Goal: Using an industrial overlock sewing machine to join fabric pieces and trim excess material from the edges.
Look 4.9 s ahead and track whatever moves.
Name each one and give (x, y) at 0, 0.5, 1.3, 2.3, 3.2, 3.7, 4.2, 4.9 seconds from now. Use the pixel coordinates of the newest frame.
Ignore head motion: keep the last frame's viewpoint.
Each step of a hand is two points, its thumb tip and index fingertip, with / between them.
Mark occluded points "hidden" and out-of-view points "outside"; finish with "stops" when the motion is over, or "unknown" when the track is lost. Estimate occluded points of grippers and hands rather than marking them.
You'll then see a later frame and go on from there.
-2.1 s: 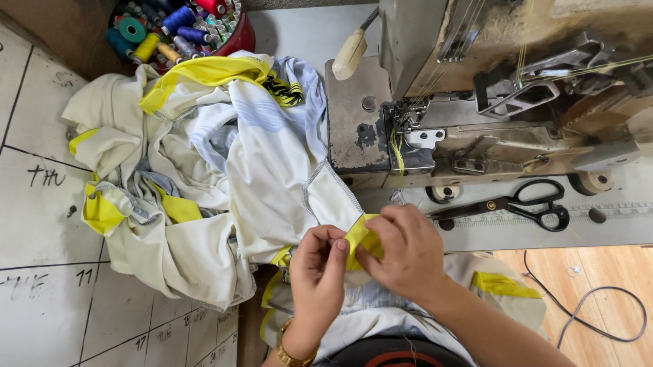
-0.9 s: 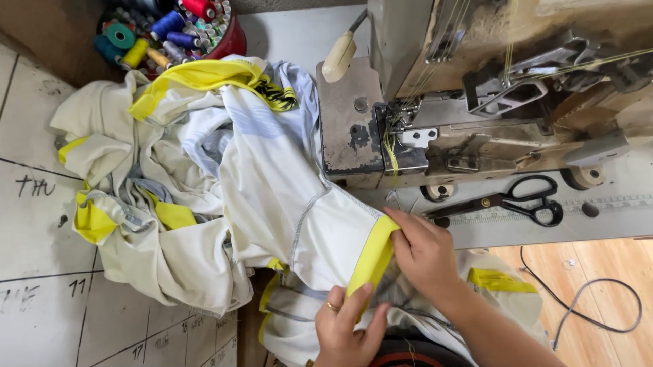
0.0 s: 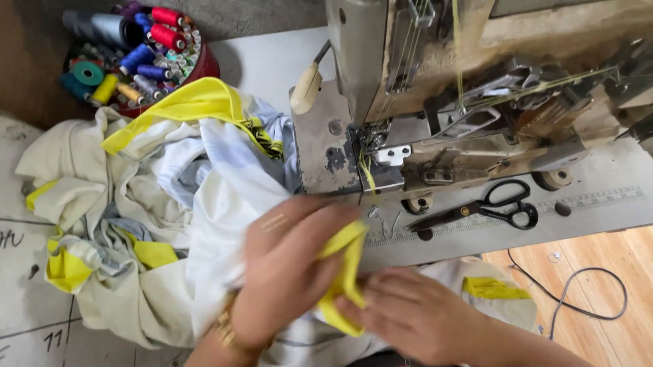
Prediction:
white and blue shirt with yellow trim: (230, 199) (237, 179) (236, 166) (242, 158) (231, 163) (214, 172) (219, 171) (232, 176)
left hand: (332, 236)/(345, 217) (308, 157)/(309, 161) (349, 119)/(347, 102) (289, 220)/(292, 149) (364, 179)/(344, 191) (349, 188)/(345, 192) (339, 178)/(345, 185) (364, 185)/(357, 163)
right hand: (361, 320)/(341, 299) (354, 248)/(340, 240) (384, 185)/(376, 180) (367, 195)/(374, 188) (371, 178)/(368, 174) (371, 184)/(367, 176) (378, 182)/(377, 184) (387, 165)/(379, 161)

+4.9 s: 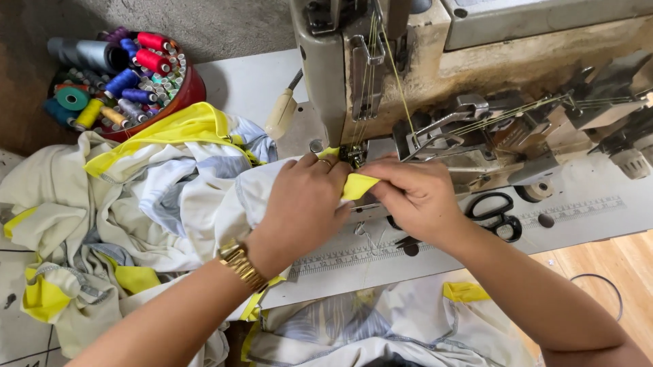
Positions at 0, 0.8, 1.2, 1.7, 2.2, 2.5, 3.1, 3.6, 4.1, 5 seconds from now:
white and blue shirt with yellow trim: (214, 199) (205, 188) (206, 188) (199, 197) (217, 198) (223, 190) (207, 183) (202, 192) (221, 192) (211, 183)
left hand: (348, 203)/(340, 181) (323, 185)/(329, 188) (315, 200)/(316, 184) (319, 198)/(325, 201) (362, 230)/(346, 206) (342, 201)/(339, 208) (324, 207)/(308, 200) (325, 195)/(323, 201) (354, 202)/(346, 198) (326, 224)/(303, 218)
right hand: (368, 185)/(359, 180) (365, 208)/(360, 208) (358, 200)/(355, 202) (355, 206)/(358, 207) (363, 222)/(361, 219) (381, 244)/(370, 241) (360, 200)/(352, 198) (359, 201)/(355, 201) (376, 222)/(368, 215) (356, 200)/(349, 196)

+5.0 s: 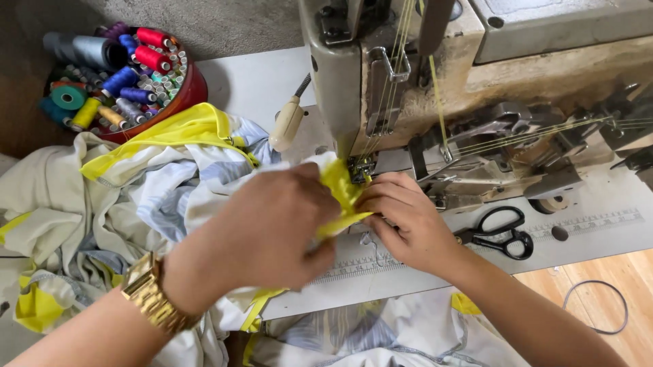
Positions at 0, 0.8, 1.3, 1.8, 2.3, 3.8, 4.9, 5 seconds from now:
white and blue shirt with yellow trim: (209, 199) (208, 206) (224, 193) (212, 189) (204, 202) (224, 198) (230, 203) (229, 203)
black scissors: (473, 236) (473, 236) (473, 236) (473, 236) (473, 236) (473, 236) (478, 236) (495, 232)
left hand: (333, 245)/(308, 237) (359, 253)/(345, 221) (343, 210)/(339, 217) (317, 200)/(316, 180) (390, 278)/(307, 241) (351, 229)/(348, 232) (354, 202)/(355, 201) (355, 202)/(355, 199)
right hand: (364, 216)/(357, 212) (362, 239)/(360, 236) (384, 264)/(380, 258) (364, 210)/(363, 208) (357, 236)/(355, 237) (390, 263)/(382, 254) (423, 257)/(418, 252) (430, 246)/(424, 242)

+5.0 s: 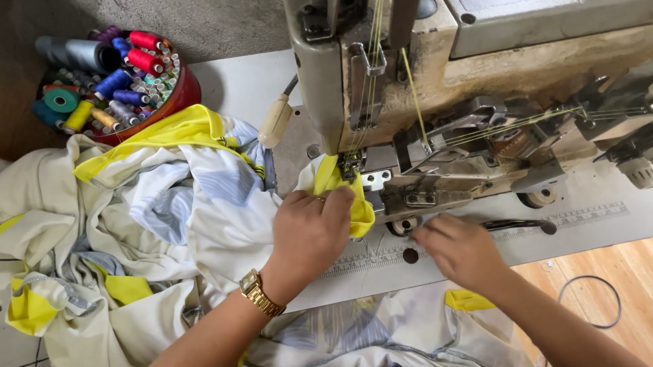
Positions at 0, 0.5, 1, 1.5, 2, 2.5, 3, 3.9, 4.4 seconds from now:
white and blue shirt with yellow trim: (222, 204) (219, 203) (219, 205) (224, 205) (220, 205) (221, 208) (220, 210) (212, 202) (209, 201)
black scissors: (485, 227) (461, 189) (472, 208) (478, 209) (466, 208) (465, 236) (441, 240) stops
left hand: (345, 200)/(345, 197) (340, 200)/(337, 198) (348, 220)/(348, 218) (364, 252)/(361, 254) (359, 251)/(357, 251) (393, 330)/(403, 320) (354, 230)/(355, 233) (319, 201)/(331, 203) (322, 188)/(325, 190)
right hand: (422, 243)/(416, 239) (371, 198)/(370, 188) (380, 208)/(386, 207) (383, 210)/(383, 206) (363, 211)/(377, 212) (395, 263)/(412, 258) (375, 232)/(368, 217) (360, 211)/(353, 210) (350, 199)/(347, 200)

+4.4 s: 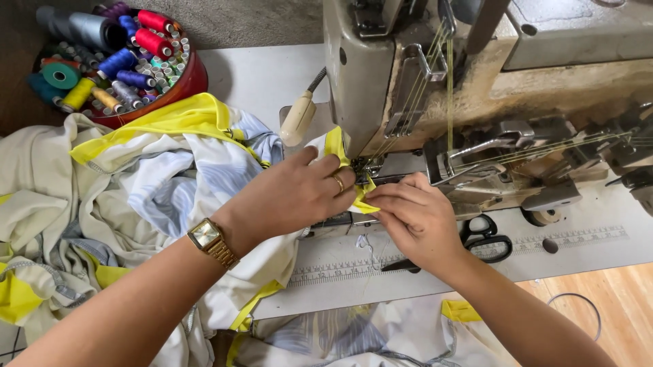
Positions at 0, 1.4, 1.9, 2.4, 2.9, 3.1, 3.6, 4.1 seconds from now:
white and blue shirt with yellow trim: (219, 194) (211, 186) (214, 183) (211, 186) (234, 204) (233, 196) (215, 198) (214, 189)
left hand: (340, 190)/(344, 192) (333, 169)/(330, 169) (335, 171)/(335, 168) (324, 165)/(327, 177) (333, 147)/(325, 142) (309, 130)/(302, 121) (234, 136)/(239, 131) (257, 210)/(259, 217)

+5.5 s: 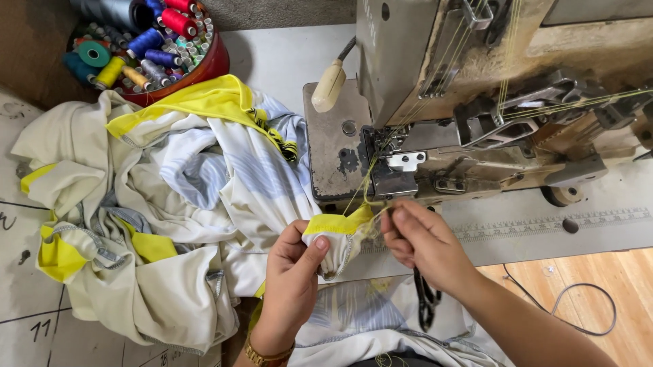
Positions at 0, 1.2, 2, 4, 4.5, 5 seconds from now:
white and blue shirt with yellow trim: (245, 178) (251, 180) (251, 176) hidden hidden (153, 158)
black scissors: (420, 277) (412, 287) (405, 241) (488, 219) (480, 216) (480, 216)
left hand: (321, 238)/(323, 237) (331, 244)/(331, 242) (334, 247)/(336, 244) unknown
right hand: (394, 217)/(381, 236) (364, 244)/(366, 257) (380, 237)/(376, 230) (423, 249)/(430, 237) (328, 274)/(337, 234) (382, 318)/(380, 288)

